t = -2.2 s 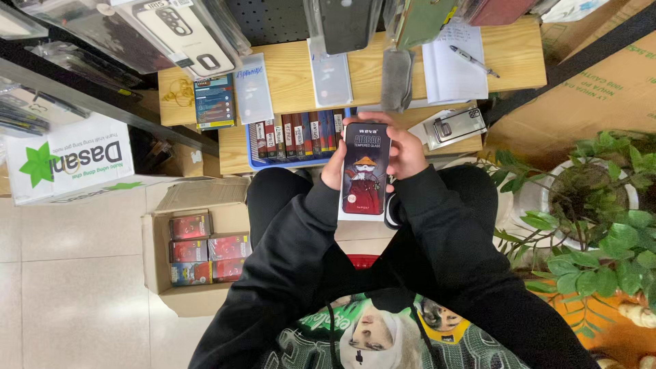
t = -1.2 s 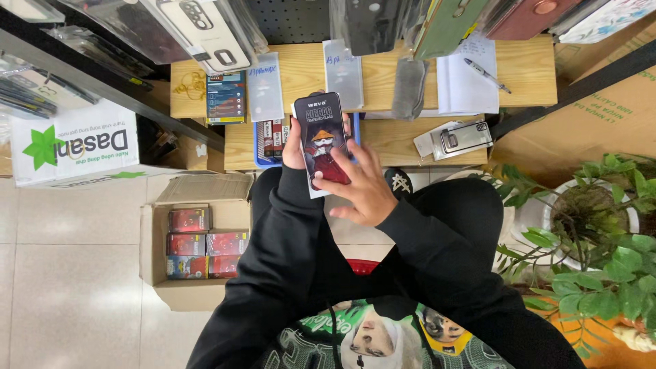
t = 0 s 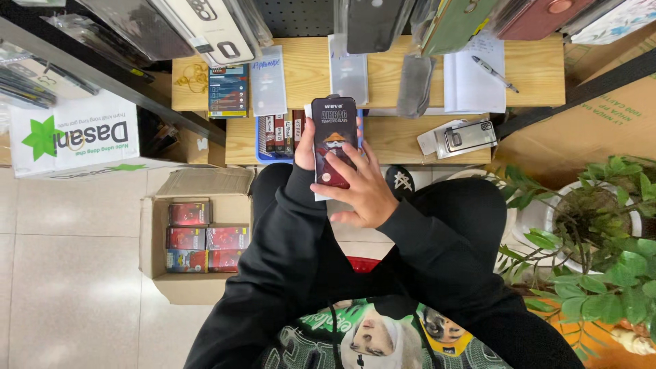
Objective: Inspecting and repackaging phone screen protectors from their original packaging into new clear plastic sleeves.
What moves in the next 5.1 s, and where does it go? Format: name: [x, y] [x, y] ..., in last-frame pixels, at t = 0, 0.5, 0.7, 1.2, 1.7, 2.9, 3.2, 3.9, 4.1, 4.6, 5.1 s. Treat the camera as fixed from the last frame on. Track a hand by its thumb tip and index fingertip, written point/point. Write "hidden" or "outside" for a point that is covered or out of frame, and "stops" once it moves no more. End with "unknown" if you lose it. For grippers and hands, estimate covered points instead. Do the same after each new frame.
Weva tempered glass screen protector: [335, 141] [364, 166] [366, 171] [371, 175] [368, 167] [324, 139] [324, 137] [334, 140] [327, 136] [325, 135] [346, 143]
white sleeve with handwriting: [324, 154] [354, 174] [356, 178] [361, 182] [359, 172] [320, 150] [319, 150] [324, 153] [321, 151] [318, 148] [332, 155]
left hand: [311, 118]/[353, 112] [340, 143]/[370, 127] [354, 144]/[378, 133] [358, 150]/[375, 139] [347, 139]/[371, 134] [299, 119]/[327, 102] [294, 115]/[312, 88] [301, 116]/[317, 90] [292, 113]/[310, 88] [290, 114]/[307, 88] [325, 122]/[330, 94]
right hand: [330, 223]/[311, 187] [363, 182]/[348, 145] [371, 175]/[361, 136] [371, 179]/[364, 135] [386, 162]/[394, 116] [370, 216]/[347, 181] [367, 214]/[347, 181] [360, 216]/[343, 187] [368, 207]/[353, 179] [364, 207]/[353, 178] [356, 216]/[338, 184]

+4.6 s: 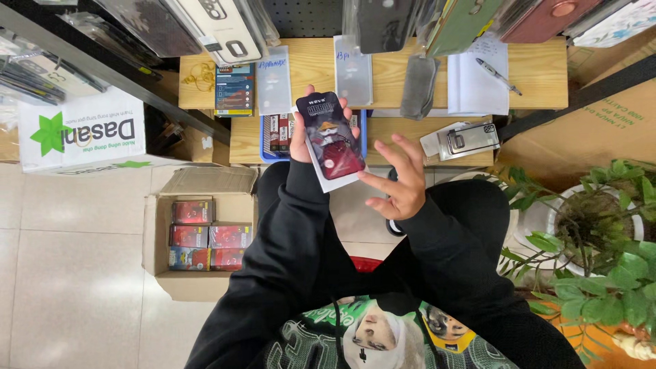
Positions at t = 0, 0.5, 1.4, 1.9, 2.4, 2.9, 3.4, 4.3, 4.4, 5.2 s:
Weva tempered glass screen protector: [331, 135] [352, 143] [378, 161] [394, 161] [416, 157] [414, 158] [414, 159] [397, 152] [391, 148] [365, 160]
white sleeve with handwriting: [324, 148] [337, 155] [369, 159] [366, 152] [365, 149] [365, 149] [363, 147] [370, 150] [375, 153] [359, 179]
left hand: [297, 113]/[314, 88] [331, 122]/[336, 96] [394, 180]/[377, 117] [383, 163]/[368, 114] [378, 158]/[368, 118] [381, 160]/[369, 120] [383, 159]/[367, 118] [389, 159]/[374, 121] [397, 163]/[382, 122] [339, 143]/[391, 146]
right hand: [369, 205]/[358, 177] [361, 213]/[343, 182] [404, 155]/[385, 126] [410, 145]/[394, 116] [462, 128]/[409, 110] [456, 127]/[405, 111] [456, 128]/[406, 112] [426, 128]/[408, 104] [409, 134]/[408, 105] [419, 129]/[401, 117]

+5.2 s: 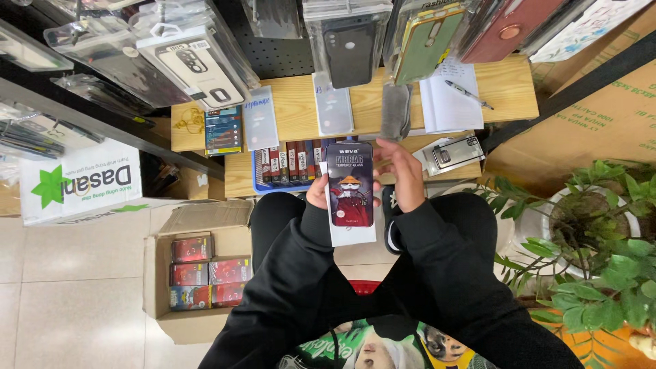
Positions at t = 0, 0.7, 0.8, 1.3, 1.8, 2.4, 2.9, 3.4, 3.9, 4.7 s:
Weva tempered glass screen protector: [351, 184] [350, 182] [350, 180] [366, 184] [359, 205] [349, 201] [331, 176] [324, 165] [327, 162] [358, 180]
white sleeve with handwriting: [347, 203] [346, 202] [348, 200] [359, 208] [355, 207] [346, 202] [326, 181] [320, 168] [324, 169] [352, 188]
grey cleaning cloth: [396, 111] [396, 111] [396, 111] [396, 111] [396, 111] [389, 116] [383, 166] [368, 211] [381, 168] [381, 158]
left hand: [324, 171]/[375, 169] [324, 167]/[371, 166] [326, 166]/[371, 164] [345, 166]/[381, 167] [333, 162]/[365, 147] [321, 162]/[360, 151] [296, 146]/[335, 128] [286, 136]/[322, 118] [303, 142]/[342, 131] [339, 161]/[353, 149]
right hand: [397, 151]/[380, 141] [391, 152]/[373, 148] [392, 151]/[376, 143] [390, 158]/[386, 138] [382, 155]/[374, 146] [393, 119]/[407, 103] [385, 163]/[384, 147] [352, 183]/[343, 181] [375, 155]/[380, 143] [375, 150]/[390, 149]

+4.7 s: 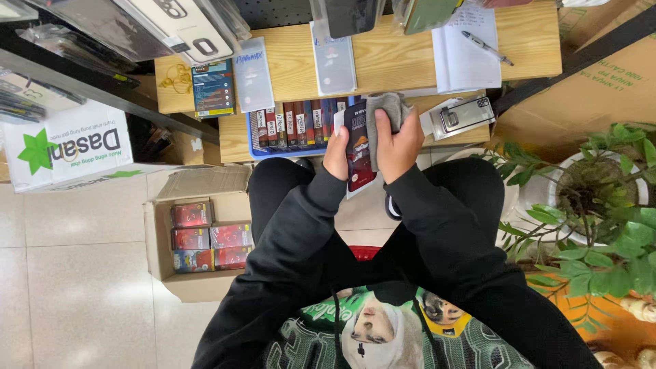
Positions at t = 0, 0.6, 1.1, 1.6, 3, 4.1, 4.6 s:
Weva tempered glass screen protector: [360, 146] [351, 140] [360, 155] [359, 153] [326, 125] [352, 153] [352, 160]
white sleeve with handwriting: [353, 154] [344, 150] [351, 157] [348, 160] [313, 118] [341, 153] [341, 161]
grey cleaning cloth: [385, 121] [375, 127] [369, 118] [359, 128] [335, 157] [364, 124] [357, 128]
left hand: [339, 125]/[355, 110] [334, 121]/[353, 108] [359, 128]/[359, 110] [346, 131]/[358, 119] [295, 109]/[334, 93] [339, 122]/[355, 111] [339, 130]/[349, 118]
right hand: [379, 112]/[395, 111] [369, 118]/[385, 121] [374, 113]/[380, 115] [361, 123]/[364, 126] [323, 174]/[314, 167] [363, 130]/[356, 117] [358, 142]/[346, 127]

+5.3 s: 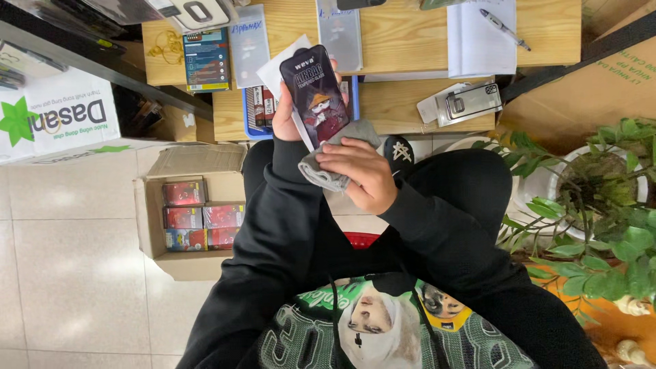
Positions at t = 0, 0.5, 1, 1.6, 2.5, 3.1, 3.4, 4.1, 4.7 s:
Weva tempered glass screen protector: [318, 99] [321, 111] [349, 118] [364, 138] [329, 102] [355, 131] [355, 61] [331, 65] [352, 84]
white sleeve with handwriting: [301, 97] [308, 102] [337, 120] [355, 141] [318, 95] [344, 122] [341, 50] [323, 57] [349, 84]
grey cleaning cloth: [339, 156] [382, 135] [376, 114] [378, 102] [334, 172] [364, 91] [361, 93] [381, 102] [396, 25]
left hand: [285, 84]/[324, 57] [283, 88]/[332, 63] [324, 99]/[356, 81] [357, 109]/[373, 96] [296, 83]/[345, 60] [350, 90]/[369, 76] [322, 42]/[376, 40] [289, 33]/[353, 15] [318, 51]/[369, 42]
right hand: [342, 168]/[321, 164] [400, 121]/[398, 109] [382, 105]/[387, 105] [394, 92]/[394, 97] [341, 155]/[337, 161] [360, 95]/[366, 81] [358, 116]/[337, 99] [379, 68]/[369, 72] [385, 47]/[390, 34]

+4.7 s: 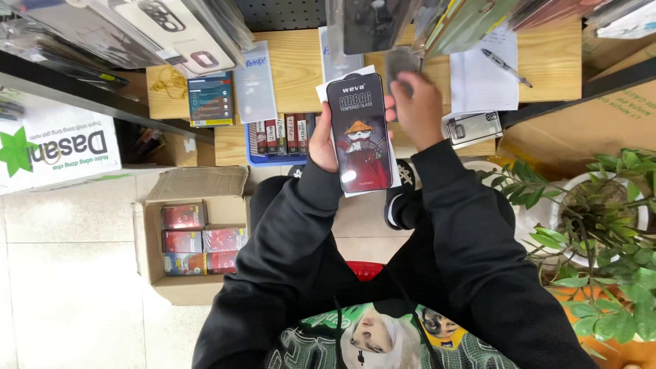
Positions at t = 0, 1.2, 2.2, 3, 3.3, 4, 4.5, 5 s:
Weva tempered glass screen protector: [360, 132] [394, 169] [473, 121] [501, 107] [469, 120] [427, 119] hidden hidden
white sleeve with handwriting: [357, 131] [390, 170] [380, 152] [397, 150] [402, 161] [398, 172] [384, 147] [381, 144]
grey cleaning cloth: [401, 68] [426, 83] stops
left hand: [326, 100]/[377, 92] [366, 125]/[422, 141] [376, 128]/[382, 128] [395, 152]/[387, 152] [397, 167]/[386, 167] [398, 154]/[399, 154] [386, 126]/[383, 130] [380, 121]/[377, 126]
right hand: [390, 88]/[395, 75] [434, 140]/[385, 111] [551, 95]/[472, 60] [592, 88]/[535, 45] [549, 88]/[477, 56] [481, 78]/[433, 63] [407, 100]/[400, 92] [389, 116]/[391, 108]

